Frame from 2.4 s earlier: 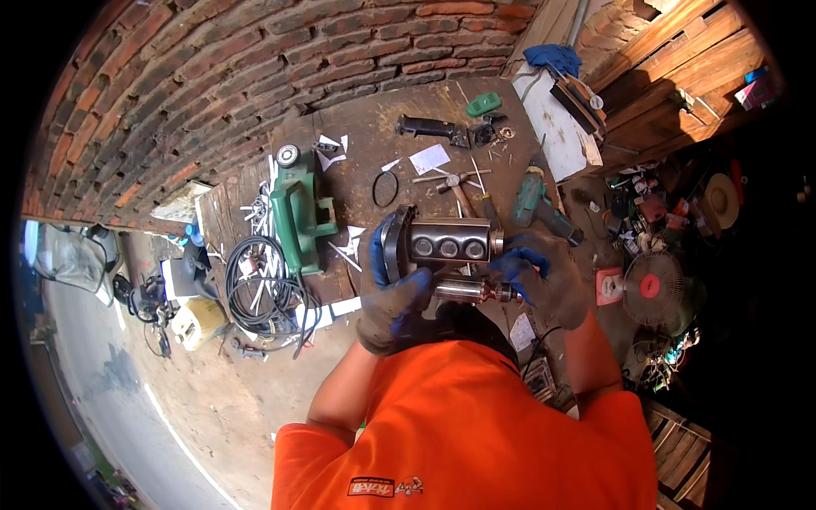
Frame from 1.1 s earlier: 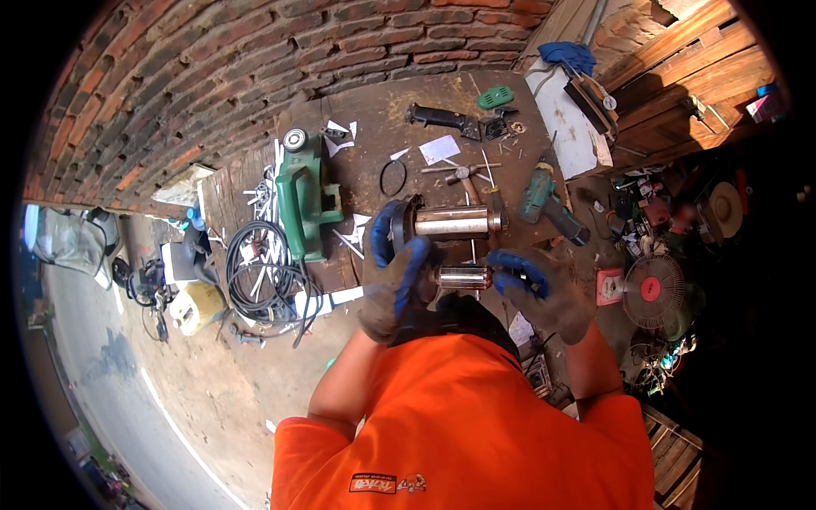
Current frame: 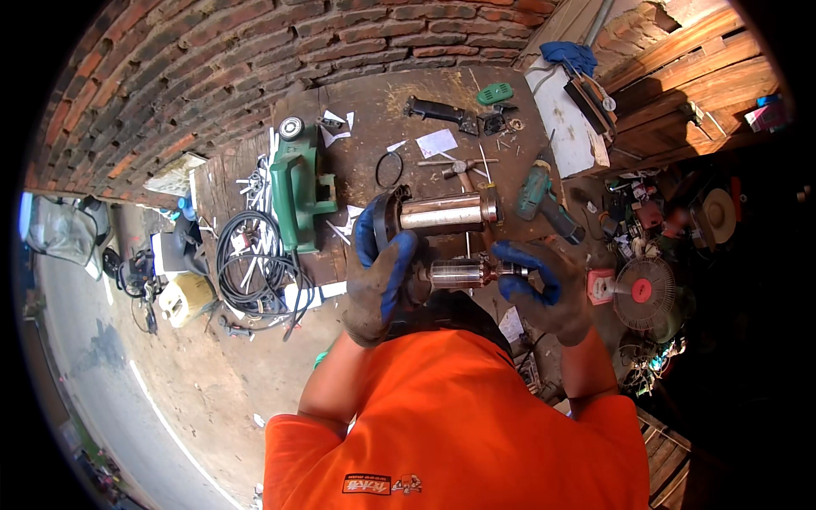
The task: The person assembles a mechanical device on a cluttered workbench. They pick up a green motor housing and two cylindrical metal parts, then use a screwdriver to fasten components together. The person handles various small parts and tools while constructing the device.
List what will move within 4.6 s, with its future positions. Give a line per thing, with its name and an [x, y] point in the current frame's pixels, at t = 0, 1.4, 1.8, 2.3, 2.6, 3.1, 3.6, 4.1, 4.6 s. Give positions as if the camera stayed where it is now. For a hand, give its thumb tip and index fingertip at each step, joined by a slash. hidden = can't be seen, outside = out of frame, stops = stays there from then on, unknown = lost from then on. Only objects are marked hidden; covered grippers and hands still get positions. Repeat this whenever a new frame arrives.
black side cover with metal cutter drum: [427, 214] [425, 218] [430, 218] [430, 215] [425, 217] [419, 219] [436, 225] [442, 223] [443, 213]
metal motor rotor with fan: [459, 273] [459, 279] [461, 280] [459, 278] [457, 281] [448, 283] [439, 292] [442, 289] [457, 276]
left hand: [399, 236]/[396, 201] [405, 247]/[389, 200] [409, 245]/[392, 199] [400, 240]/[389, 197] [401, 246]/[396, 203] [376, 239]/[408, 213] [394, 223]/[447, 207] [403, 223]/[453, 207] [402, 220]/[449, 204]
right hand: [507, 280]/[505, 243] [507, 297]/[514, 254] [506, 302]/[518, 236] [504, 302]/[508, 253] [514, 302]/[518, 251] [496, 325]/[508, 263] [423, 336]/[445, 283] [424, 335]/[448, 279] [479, 305]/[485, 249]

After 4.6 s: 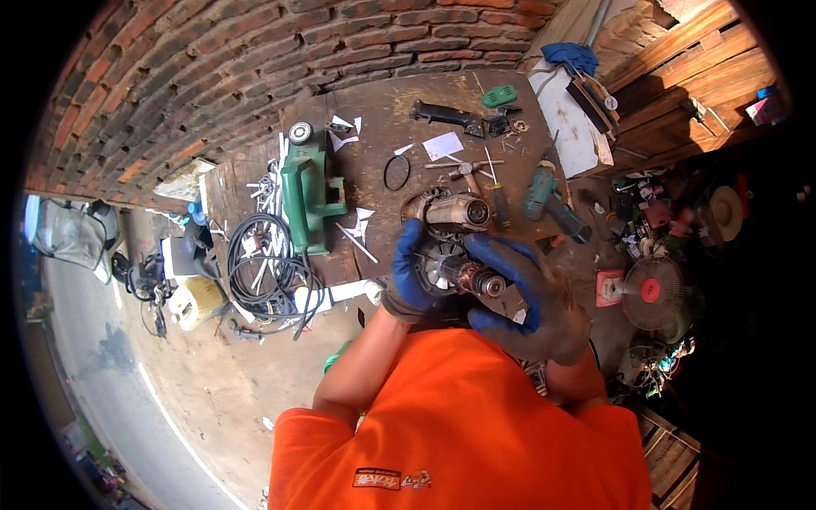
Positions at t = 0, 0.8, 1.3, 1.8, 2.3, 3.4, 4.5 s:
black side cover with metal cutter drum: [449, 212] [506, 245] [456, 246] [446, 255] [450, 244] [443, 246] [463, 258]
metal motor rotor with fan: [464, 273] [483, 261] [494, 253] [480, 258] [491, 251] [483, 254] [498, 269]
left hand: [409, 219]/[455, 203] [481, 290]/[490, 189] [478, 282]/[457, 205] [469, 288]/[458, 233] [468, 281]/[460, 229] [464, 285]/[457, 226] [475, 296]/[464, 242]
right hand: [484, 299]/[489, 244] [549, 231]/[522, 224] [530, 257]/[518, 241] [486, 281]/[484, 236] [491, 278]/[486, 229] [483, 274]/[477, 237] [491, 291]/[496, 250]

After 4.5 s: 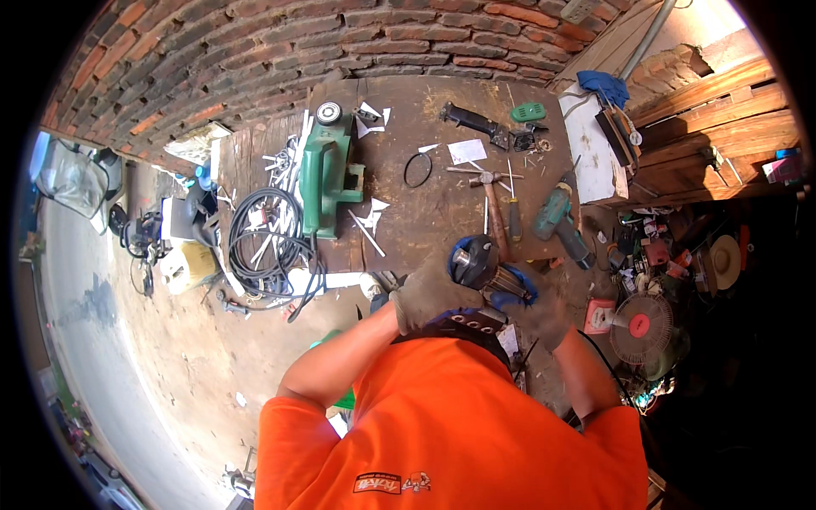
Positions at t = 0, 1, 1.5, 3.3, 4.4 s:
black side cover with metal cutter drum: [474, 265] [465, 263] [464, 259] [441, 263] [450, 257]
metal motor rotor with fan: [506, 280] [502, 274] [502, 269] [483, 273] [482, 277]
left hand: [481, 304]/[477, 249] [471, 303]/[470, 249] [474, 301]/[473, 244] [453, 306]/[457, 242] [451, 296]/[453, 239]
right hand: [495, 302]/[506, 262] [495, 302]/[499, 264] [498, 295]/[498, 257] [488, 301]/[495, 263] [469, 296]/[480, 263]

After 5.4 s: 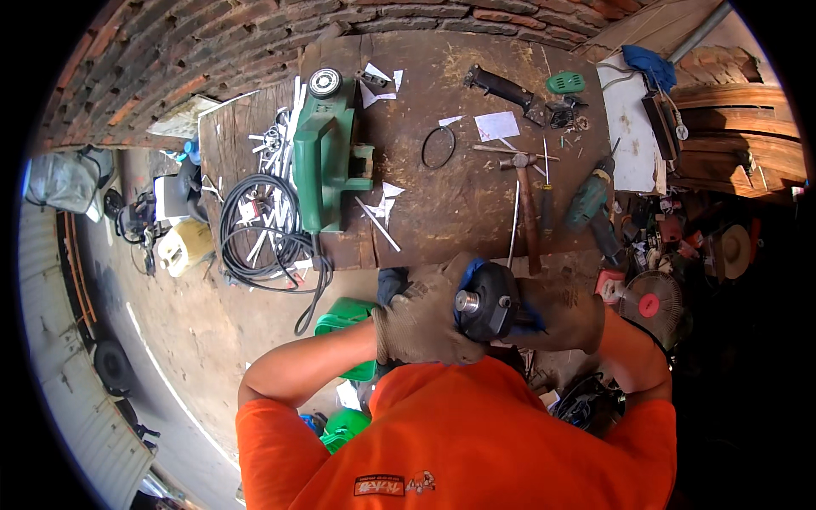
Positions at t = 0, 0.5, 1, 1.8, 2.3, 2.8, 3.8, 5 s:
black side cover with metal cutter drum: [487, 302] [478, 301] [499, 297] [503, 321] [502, 311] [513, 307] [489, 232] [486, 264]
metal motor rotor with fan: hidden hidden hidden hidden hidden hidden [482, 266] [459, 272]
left hand: [474, 347]/[480, 271] [471, 341]/[473, 270] [485, 335]/[484, 263] [474, 361]/[490, 259] [474, 363]/[491, 278] [488, 343]/[490, 240] [483, 278]/[476, 235] [486, 297]/[470, 234]
right hand: [498, 337]/[498, 294] [479, 336]/[476, 291] [486, 332]/[494, 280] [491, 349]/[487, 302] [499, 361]/[498, 303] [495, 335]/[497, 270] [479, 283]/[481, 251] [487, 321]/[482, 249]

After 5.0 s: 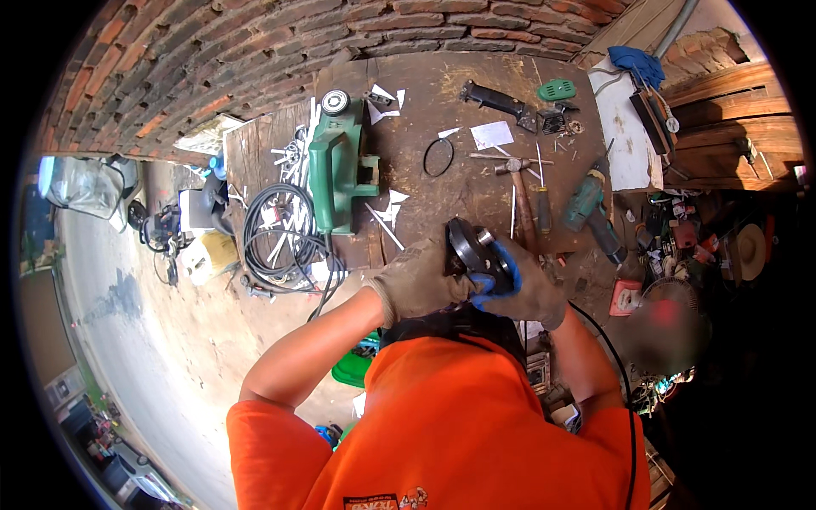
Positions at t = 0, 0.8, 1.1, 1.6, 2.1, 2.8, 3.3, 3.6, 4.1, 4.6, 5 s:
black side cover with metal cutter drum: [477, 255] [473, 278] [480, 274] [480, 276] [477, 265] [536, 270] [551, 285] [547, 267] [460, 203] [473, 211] [473, 211]
metal motor rotor with fan: [453, 263] [448, 277] [454, 271] [454, 274] [450, 266] [433, 279] [451, 238] [458, 237] [426, 276] [439, 292] [468, 304]
left hand: [477, 285]/[463, 229] [473, 311]/[468, 251] [485, 305]/[476, 250] [487, 309]/[482, 252] [476, 297]/[465, 242] [447, 309]/[443, 265] [441, 254]/[441, 223] [447, 259]/[447, 222] [435, 297]/[425, 237] [449, 316]/[441, 249] [457, 325]/[463, 256]
right hand: [479, 307]/[474, 243] [474, 320]/[469, 256] [473, 304]/[489, 235] [474, 310]/[486, 243] [472, 298]/[485, 231] [554, 292]/[540, 239] [592, 299]/[534, 257] [573, 277]/[545, 243] [460, 202]/[468, 189] [476, 309]/[502, 225] [455, 331]/[469, 277]

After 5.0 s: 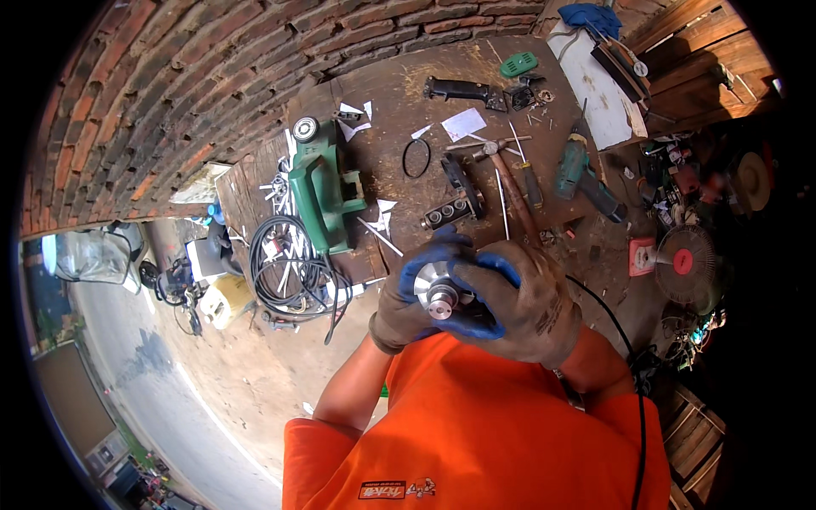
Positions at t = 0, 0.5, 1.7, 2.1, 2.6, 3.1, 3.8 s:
black side cover with metal cutter drum: [456, 201] [456, 201] [457, 204] [461, 227] [472, 257] [488, 292] [508, 312]
metal motor rotor with fan: [442, 291] [452, 285] [384, 207] [378, 213] stops
left hand: [457, 315]/[452, 247] [460, 315]/[453, 249] [397, 219]/[372, 197] [416, 234]/[406, 197] [431, 254]/[431, 213] [463, 333]/[424, 246] [454, 379]/[469, 286]
right hand: [457, 322]/[457, 266] [486, 310]/[478, 254] [470, 217]/[481, 193] [498, 230]/[483, 213] [519, 278]/[516, 250] [485, 294]/[492, 235] [546, 277]/[512, 240]

